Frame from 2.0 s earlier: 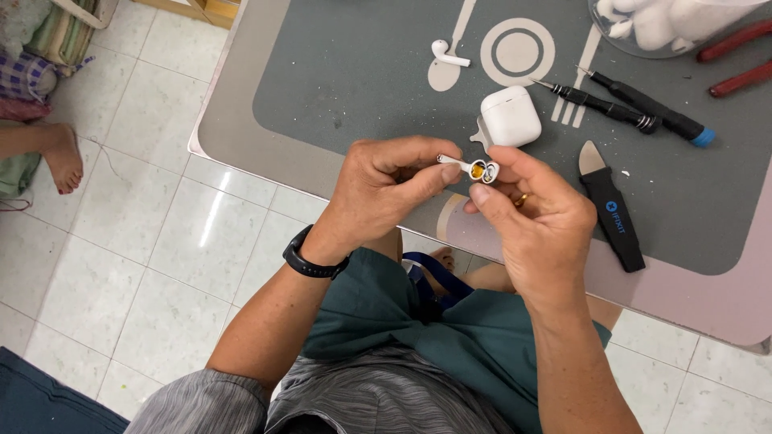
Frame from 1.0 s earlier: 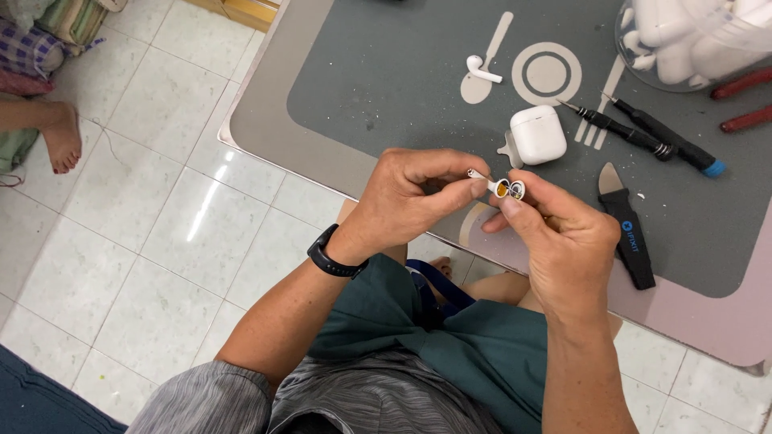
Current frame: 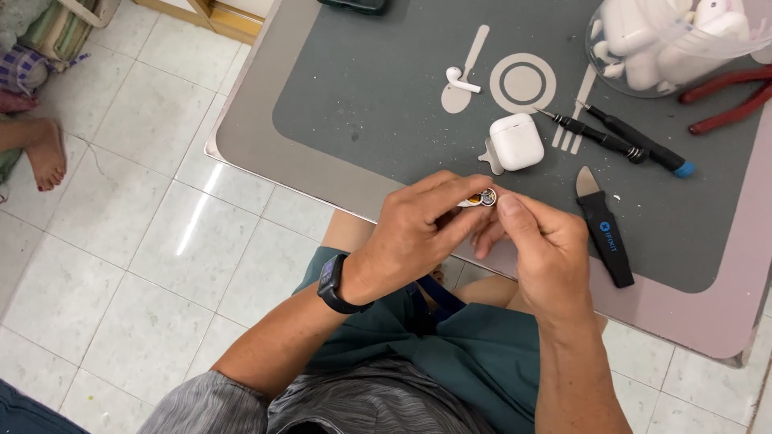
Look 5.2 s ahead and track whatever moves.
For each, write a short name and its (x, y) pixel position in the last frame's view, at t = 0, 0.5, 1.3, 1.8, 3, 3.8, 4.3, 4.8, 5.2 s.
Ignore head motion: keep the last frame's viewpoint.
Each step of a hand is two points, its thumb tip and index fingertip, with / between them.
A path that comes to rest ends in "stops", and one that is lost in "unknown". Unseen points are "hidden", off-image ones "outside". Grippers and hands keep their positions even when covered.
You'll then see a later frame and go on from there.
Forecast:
opened white earbud: (476, 200) (474, 197) (460, 191) (463, 187) (476, 195) (473, 198) stops
black screwdriver with blue cap: (639, 140) (639, 140) (632, 135) (734, 146) (586, 243) (589, 229) (596, 217) (534, 265) (583, 222)
left hand: (484, 207)/(491, 181) (485, 200)/(494, 184) (478, 199)/(479, 180) (479, 192)/(483, 175) (487, 196)/(486, 177) (484, 195)/(483, 182) (487, 203)/(485, 184) (485, 196)/(486, 180) (480, 193)/(479, 183)
right hand: (504, 196)/(477, 221) (512, 196)/(483, 201) (666, 150)/(644, 137) (713, 180)/(726, 132) (531, 210)/(536, 199) (534, 201)/(528, 197) (552, 200)/(538, 196) (498, 223)/(510, 213) (531, 198)/(523, 194)

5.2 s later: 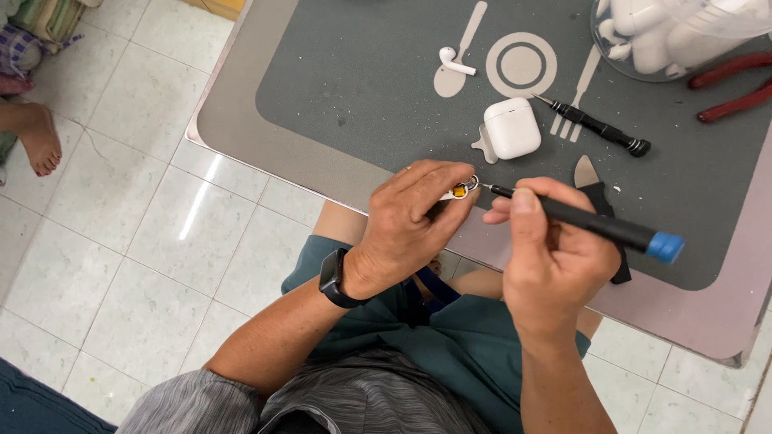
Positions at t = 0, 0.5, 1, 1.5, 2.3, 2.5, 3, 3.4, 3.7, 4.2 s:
opened white earbud: (460, 190) (448, 192) (449, 191) (454, 195) (457, 213) (457, 213) (458, 212) (460, 208) (460, 211) (452, 207)
black screwdriver with blue cap: (579, 218) (585, 198) (593, 214) (565, 247) (585, 197) (586, 196) (580, 233) (545, 260) (563, 232) (594, 216)
left hand: (471, 185)/(470, 174) (470, 194)/(467, 184) (469, 195)/(469, 176) (475, 200)/(473, 178) (477, 215)/(476, 203) (477, 217)/(477, 204) (476, 215)/(481, 201) (476, 215)/(481, 198) (472, 214)/(481, 203) (471, 213)/(476, 199)
right hand: (524, 191)/(517, 187) (541, 184)/(524, 182) (552, 199)/(532, 192) (510, 217)/(512, 199) (511, 189)/(503, 194) (510, 192)/(503, 196) (504, 208)/(510, 202) (487, 222)/(501, 212) (498, 212)/(506, 203) (513, 202)/(513, 198)

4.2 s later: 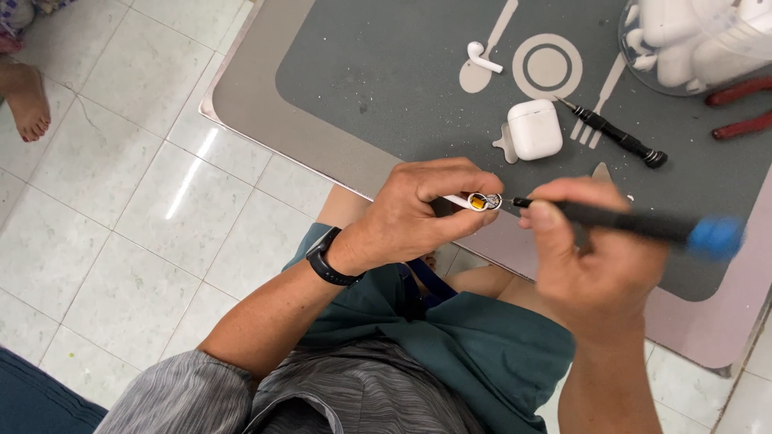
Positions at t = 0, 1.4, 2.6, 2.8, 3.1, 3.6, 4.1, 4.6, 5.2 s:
black screwdriver with blue cap: (621, 221) (615, 194) (618, 263) (595, 277) (622, 242) (617, 235) (616, 229) (629, 259) (612, 245)
right hand: (540, 201)/(539, 198) (572, 190)/(547, 193) (555, 224)/(544, 216) (540, 231)/(541, 219) (565, 217)/(548, 210) (572, 215)/(551, 208) (577, 211)/(548, 208) (576, 226)/(559, 217) (546, 218)/(542, 212)

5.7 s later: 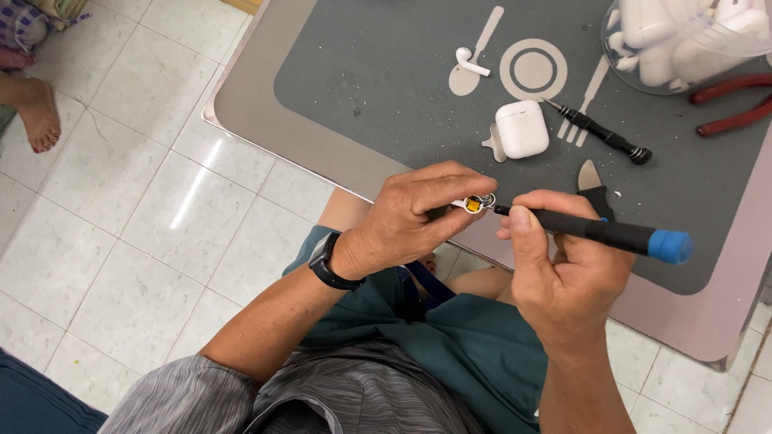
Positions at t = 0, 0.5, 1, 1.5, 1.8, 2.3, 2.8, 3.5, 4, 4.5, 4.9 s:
opened white earbud: (473, 205) (465, 194) (461, 189) (464, 191) (458, 184) (458, 181) (460, 180) (453, 171) (451, 163) (474, 155) (483, 184)
black screwdriver with blue cap: (585, 228) (541, 274) (509, 286) (563, 256) (536, 254) (496, 279) (542, 258) (494, 269) (512, 260) (521, 227) (542, 219)
left hand: (476, 207)/(492, 183) (476, 202)/(486, 175) (475, 197)/(482, 166) (472, 195)/(482, 172) (473, 192)/(478, 168) (474, 193)/(475, 161) (472, 188)/(479, 162) (467, 182)/(473, 152) (463, 176)/(467, 141) (465, 151)/(474, 128) (480, 161)/(489, 160)
right hand: (523, 206)/(517, 207) (494, 229)/(497, 220) (479, 239)/(484, 225) (506, 219)/(507, 204) (487, 214)/(494, 202) (470, 231)/(475, 218) (494, 213)/(500, 198) (468, 226)/(483, 206) (489, 210)/(491, 198) (505, 181)/(517, 172) (507, 170)/(526, 166)

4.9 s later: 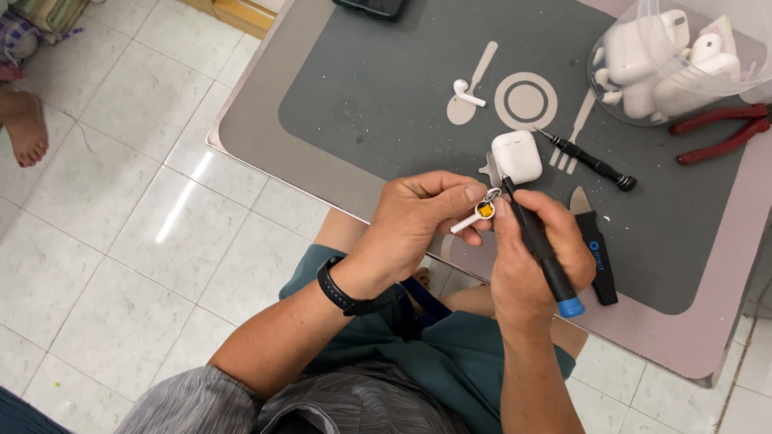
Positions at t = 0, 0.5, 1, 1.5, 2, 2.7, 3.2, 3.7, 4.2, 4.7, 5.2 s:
opened white earbud: (482, 211) (464, 195) (466, 188) (479, 192) (482, 197) (484, 203) (482, 207) (477, 202) (472, 192) stops
black screwdriver with blue cap: (539, 245) (574, 355) (562, 314) (548, 263) (529, 265) (510, 272) (578, 253) (614, 256) (659, 221) stops
black iFixit pry knife: (595, 246) (595, 246) (595, 246) (595, 246) (595, 246) (595, 246) (595, 246) (595, 246) (595, 246) (590, 231) (518, 240)
left hand: (480, 190)/(488, 188) (467, 174)/(480, 172) (461, 170)/(476, 157) (476, 178)/(483, 158) (478, 179)/(486, 162) (480, 186)/(488, 166) (484, 190)/(494, 171) (475, 186)/(484, 168) (464, 174)/(479, 162) (460, 174)/(477, 156) (464, 175)/(483, 161)
right hand: (505, 198)/(523, 194) (537, 332)/(562, 335) (585, 386)/(590, 367) (516, 217)/(517, 205) (508, 215)/(508, 202) (496, 217)/(501, 204) (531, 211)/(522, 201) (574, 219)/(567, 207) (703, 216)/(661, 184) (605, 249)/(601, 212) (535, 241)/(534, 224)

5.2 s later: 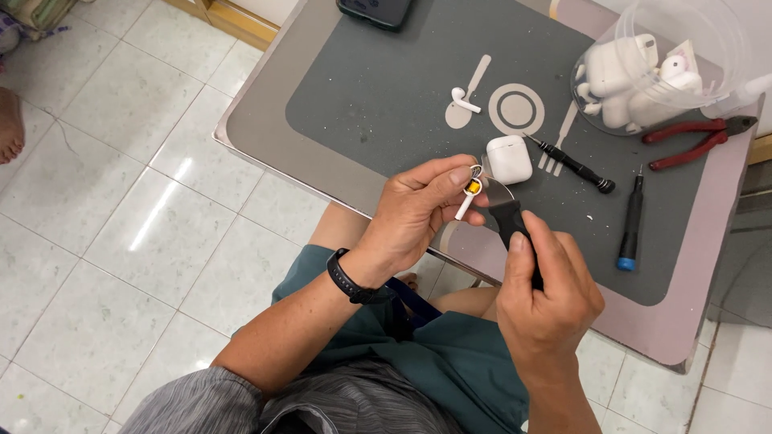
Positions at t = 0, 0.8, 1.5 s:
opened white earbud: (472, 189) (481, 196) (475, 211)
black iFixit pry knife: (513, 233) (522, 229) (538, 243)
left hand: (463, 173)/(479, 161) (476, 183)/(487, 169) (474, 184)/(486, 179)

